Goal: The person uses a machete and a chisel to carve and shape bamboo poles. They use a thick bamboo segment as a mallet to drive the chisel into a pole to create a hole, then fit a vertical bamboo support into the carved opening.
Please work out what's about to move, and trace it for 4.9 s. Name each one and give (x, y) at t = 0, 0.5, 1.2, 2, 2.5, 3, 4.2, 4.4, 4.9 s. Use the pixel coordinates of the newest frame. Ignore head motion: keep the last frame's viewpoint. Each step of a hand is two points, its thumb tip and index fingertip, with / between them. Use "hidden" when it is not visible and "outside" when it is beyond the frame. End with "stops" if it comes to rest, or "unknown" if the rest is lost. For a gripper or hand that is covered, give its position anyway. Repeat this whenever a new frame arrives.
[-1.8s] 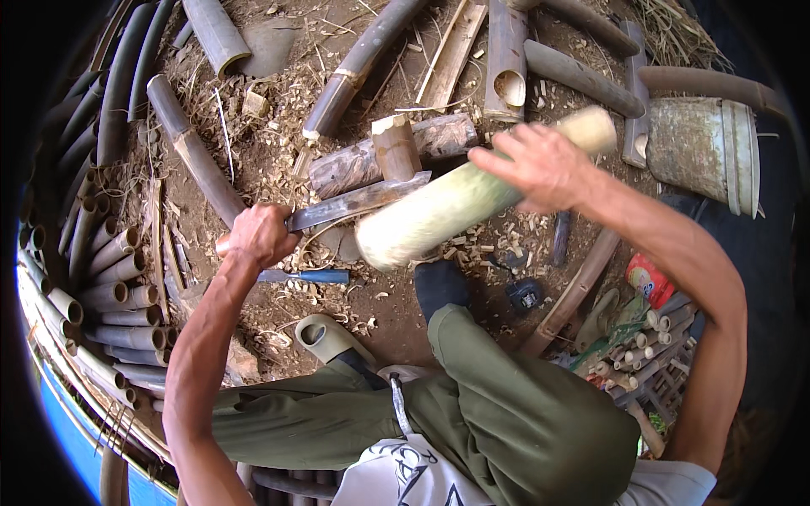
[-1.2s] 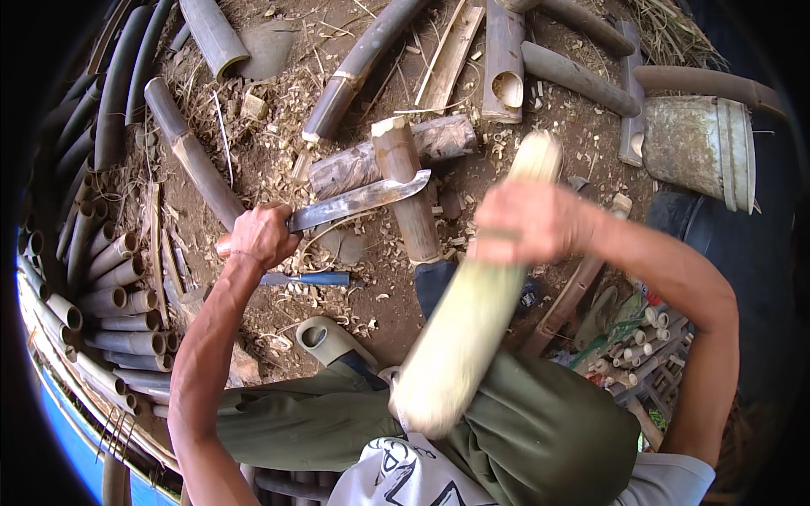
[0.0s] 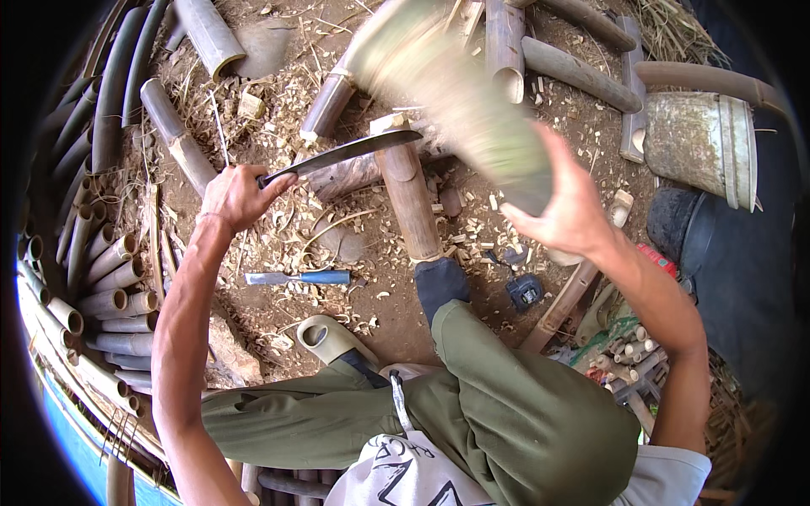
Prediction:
machete with orange handle: (316, 162) (308, 169) (325, 232) (313, 206) (291, 69) stops
thick pale green mallet: (475, 120) (462, 97) (528, 100) (476, 180) (474, 272) (478, 254) stops
curved carving knife with dark handle: (560, 235) (560, 235) (560, 235) (560, 235) (560, 235) (580, 213) (372, 110) (334, 23) (319, 13)
left hand: (291, 178)/(265, 182) (299, 177)/(262, 197) (297, 249)/(286, 231) (289, 222)/(276, 213) (291, 100)/(271, 86) (397, 160)/(366, 163) (415, 207)/(404, 243) (435, 185)/(443, 207) (415, 187)/(447, 197)
right hand: (522, 204)/(530, 116) (512, 171)/(530, 75) (543, 182)/(568, 93) (503, 186)/(467, 164) (473, 310)/(499, 283) (553, 213)/(575, 202) (408, 257)/(415, 227) (450, 220)/(445, 193) (441, 190)/(451, 180)

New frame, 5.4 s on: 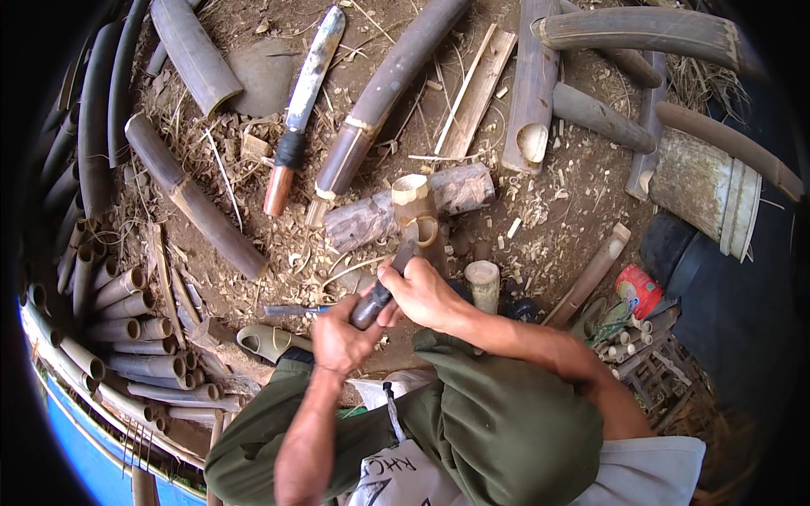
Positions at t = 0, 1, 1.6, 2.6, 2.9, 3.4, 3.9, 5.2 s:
curved carving knife with dark handle: (390, 278) (440, 291) (449, 277) (458, 299) (480, 268) (462, 196) (454, 207) (438, 196)
left hand: (383, 314)/(367, 306) (406, 323)/(403, 302) (453, 323)/(428, 281) (426, 336)/(387, 313) (469, 234)/(466, 267) (415, 224)/(436, 211) (408, 229)/(435, 210) (394, 224)/(423, 216)
right hand: (382, 269)/(377, 287) (428, 264)/(416, 275) (434, 256)/(431, 270) (427, 287)/(411, 273) (471, 277)/(466, 255) (448, 242)/(448, 231) (451, 238)/(455, 235) (438, 222)/(437, 210)

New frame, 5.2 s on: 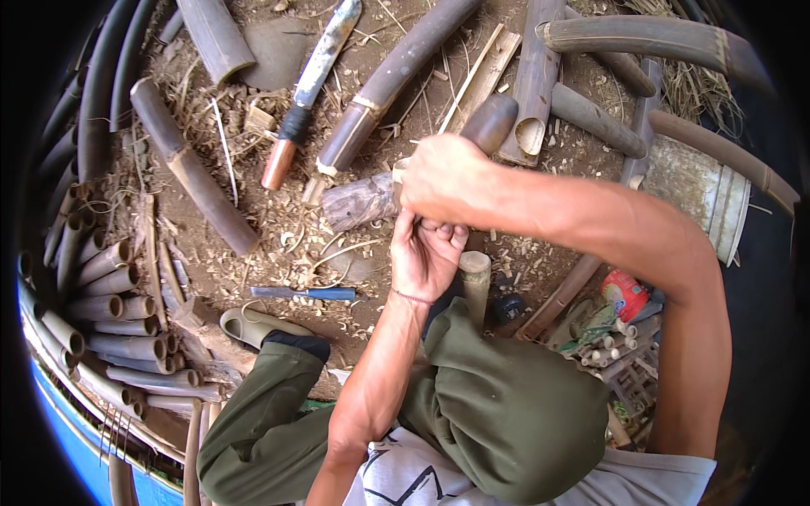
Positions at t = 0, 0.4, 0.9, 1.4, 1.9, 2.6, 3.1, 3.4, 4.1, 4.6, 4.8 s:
curved carving knife with dark handle: (458, 162) (455, 256) (379, 235) (365, 252) (439, 250) (404, 171) (469, 251) (475, 235) (473, 184) (433, 256) (422, 254)
left hand: (396, 204)/(427, 197) (453, 322)/(435, 271) (345, 253)/(338, 241) (336, 253)/(332, 247) (449, 300)/(429, 276) (399, 194)/(386, 198) (475, 268)/(444, 265) (462, 214)/(461, 245) (428, 202)/(455, 205) (431, 238)/(435, 269) (418, 232)/(410, 257)
right hand: (440, 205)/(440, 193) (444, 251)/(440, 258) (406, 212)/(380, 221) (404, 242)/(379, 241) (431, 245)/(430, 253) (443, 201)/(423, 205) (463, 259)/(458, 241) (475, 245)/(472, 229) (468, 214)/(470, 206) (440, 273)/(441, 254) (420, 272)/(425, 252)

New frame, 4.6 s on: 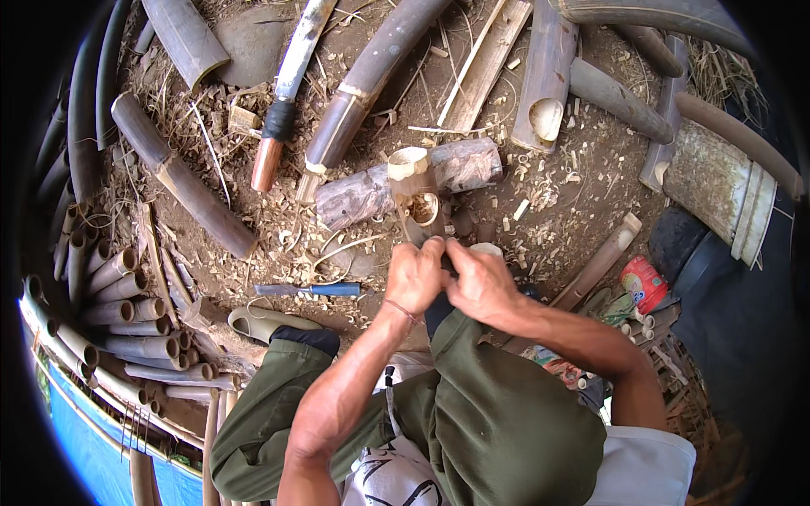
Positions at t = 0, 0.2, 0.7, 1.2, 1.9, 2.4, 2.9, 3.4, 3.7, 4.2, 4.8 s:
curved carving knife with dark handle: (438, 256) (426, 253) (491, 195) (472, 257) (381, 231) (361, 254) (444, 256) (388, 278) (422, 285) (431, 268) (369, 252)
left hand: (435, 236)/(440, 270) (421, 230)/(414, 255) (423, 203)/(457, 221) (472, 321)/(449, 261) (335, 240)/(331, 232) (322, 269)/(321, 255) (453, 307)/(436, 290) (340, 303)/(343, 284) (373, 305)/(377, 293) (419, 314)/(408, 294) (341, 267)/(333, 257)
right hand: (445, 274)/(446, 253) (424, 272)/(429, 250) (461, 222)/(467, 209) (459, 247)/(452, 250) (425, 206)/(397, 212) (404, 245)/(376, 248) (431, 246)/(429, 249) (407, 263)/(387, 262) (431, 276)/(414, 273) (425, 252)/(420, 267) (384, 237)/(367, 235)

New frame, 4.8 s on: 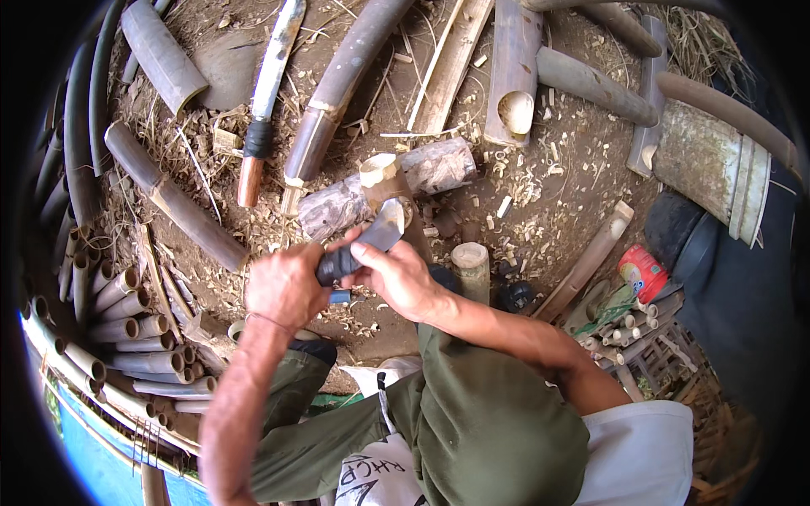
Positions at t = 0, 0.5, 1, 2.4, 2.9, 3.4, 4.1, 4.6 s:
curved carving knife with dark handle: (351, 257) (367, 269) (472, 252) (449, 214) (453, 189) (486, 257) (455, 205) (492, 183)
left hand: (325, 273)/(317, 264) (356, 277)/(335, 281) (436, 236)/(467, 218) (421, 201)/(448, 209) (414, 240)/(447, 226) (479, 317)/(457, 272) (421, 223)/(402, 207) (419, 222)/(408, 201)
right hand: (363, 241)/(347, 240) (389, 246)/(364, 251) (479, 266)/(470, 234) (457, 229)/(455, 214) (430, 210)/(439, 199) (500, 275)/(491, 247) (433, 214)/(439, 189) (496, 148)/(496, 162)

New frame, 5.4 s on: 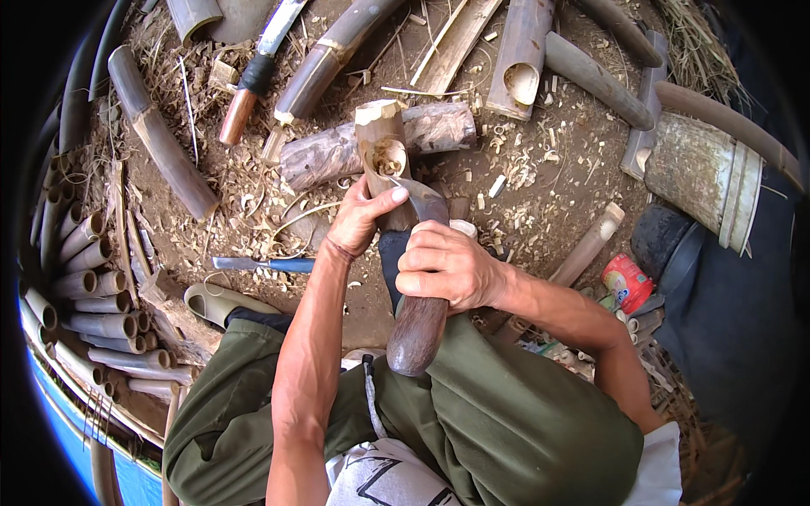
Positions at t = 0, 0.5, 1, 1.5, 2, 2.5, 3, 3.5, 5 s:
curved carving knife with dark handle: (428, 259) (442, 236) (433, 252) (429, 244) (434, 223) (455, 111) (576, 157) (535, 184) (562, 374)
long dark bamboo pole: (342, 35) (342, 35) (342, 35) (342, 35) (342, 35) (342, 35) (342, 35) outside (543, 286)
left hand: (402, 191)/(400, 173) (423, 176)/(406, 173) (396, 193)/(398, 170) (402, 181)/(403, 173) (392, 179)/(398, 170) (406, 156)/(397, 174) (344, 123)/(305, 99) (344, 133)/(335, 63) (509, 371)/(589, 281)
right hand: (417, 303)/(404, 284) (431, 272)/(427, 262) (428, 294)/(416, 281) (429, 283)/(416, 272) (415, 230)/(417, 222) (423, 100)/(433, 88) (543, 159)/(575, 130) (523, 214)/(549, 189) unknown

